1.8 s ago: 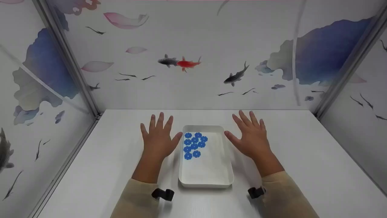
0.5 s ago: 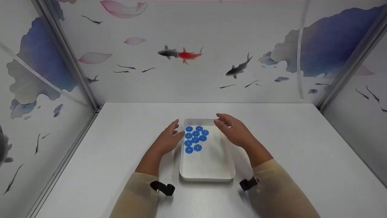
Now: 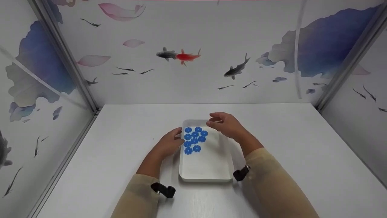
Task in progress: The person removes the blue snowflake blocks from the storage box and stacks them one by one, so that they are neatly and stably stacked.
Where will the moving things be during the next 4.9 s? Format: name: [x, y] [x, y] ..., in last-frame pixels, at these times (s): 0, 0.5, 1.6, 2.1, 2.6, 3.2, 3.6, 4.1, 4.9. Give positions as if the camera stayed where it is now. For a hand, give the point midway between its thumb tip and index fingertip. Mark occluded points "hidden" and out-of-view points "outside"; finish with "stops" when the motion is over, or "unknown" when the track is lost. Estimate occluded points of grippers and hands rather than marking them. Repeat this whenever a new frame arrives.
blue snowflake block: [204, 133] [204, 133] [204, 133] [204, 132] [203, 131] [211, 122] [225, 124] [238, 133] [242, 137]
right hand: [211, 120] [208, 121] [207, 131] [207, 131] [206, 130] [215, 121] [230, 122] [243, 132] [247, 135]

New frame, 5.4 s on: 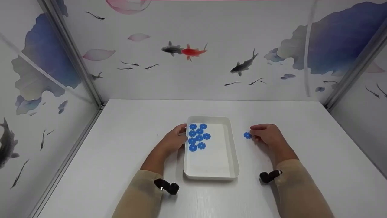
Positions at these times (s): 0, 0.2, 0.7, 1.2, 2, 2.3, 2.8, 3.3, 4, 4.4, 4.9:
blue snowflake block: [206, 136] [206, 136] [206, 136] [206, 136] [206, 136] [206, 136] [206, 136] [207, 135] [210, 126] [227, 126] [245, 128]
right hand: [252, 131] [249, 128] [231, 125] [215, 123] [208, 132] [210, 135] [209, 137] [208, 133] [214, 124] [231, 124] [249, 126]

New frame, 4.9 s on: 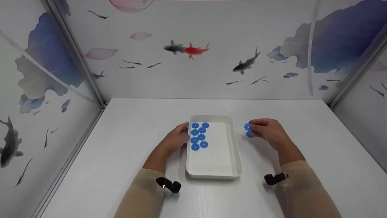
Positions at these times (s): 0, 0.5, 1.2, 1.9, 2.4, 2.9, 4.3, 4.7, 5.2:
right hand: [251, 125] [256, 130] [256, 132] [256, 133] [256, 131] [243, 125] [206, 135] [207, 142] [207, 144]

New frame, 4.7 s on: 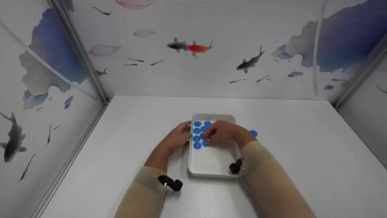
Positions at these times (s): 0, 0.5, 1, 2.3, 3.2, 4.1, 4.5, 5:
blue snowflake block: [206, 143] [206, 143] [205, 141] [246, 121] [253, 131] stops
right hand: [209, 141] [209, 142] [209, 137] [251, 119] [259, 129] [259, 131] [259, 130] [252, 124]

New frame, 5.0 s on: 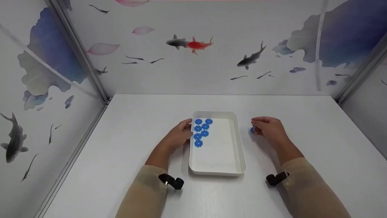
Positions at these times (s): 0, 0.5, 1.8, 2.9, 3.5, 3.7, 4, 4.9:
blue snowflake block: [204, 133] [204, 133] [204, 133] [205, 133] [205, 132] [205, 130] [210, 121] [254, 121]
right hand: [254, 121] [230, 115] [205, 130] [208, 133] [208, 129] [208, 126] [215, 118] [258, 120]

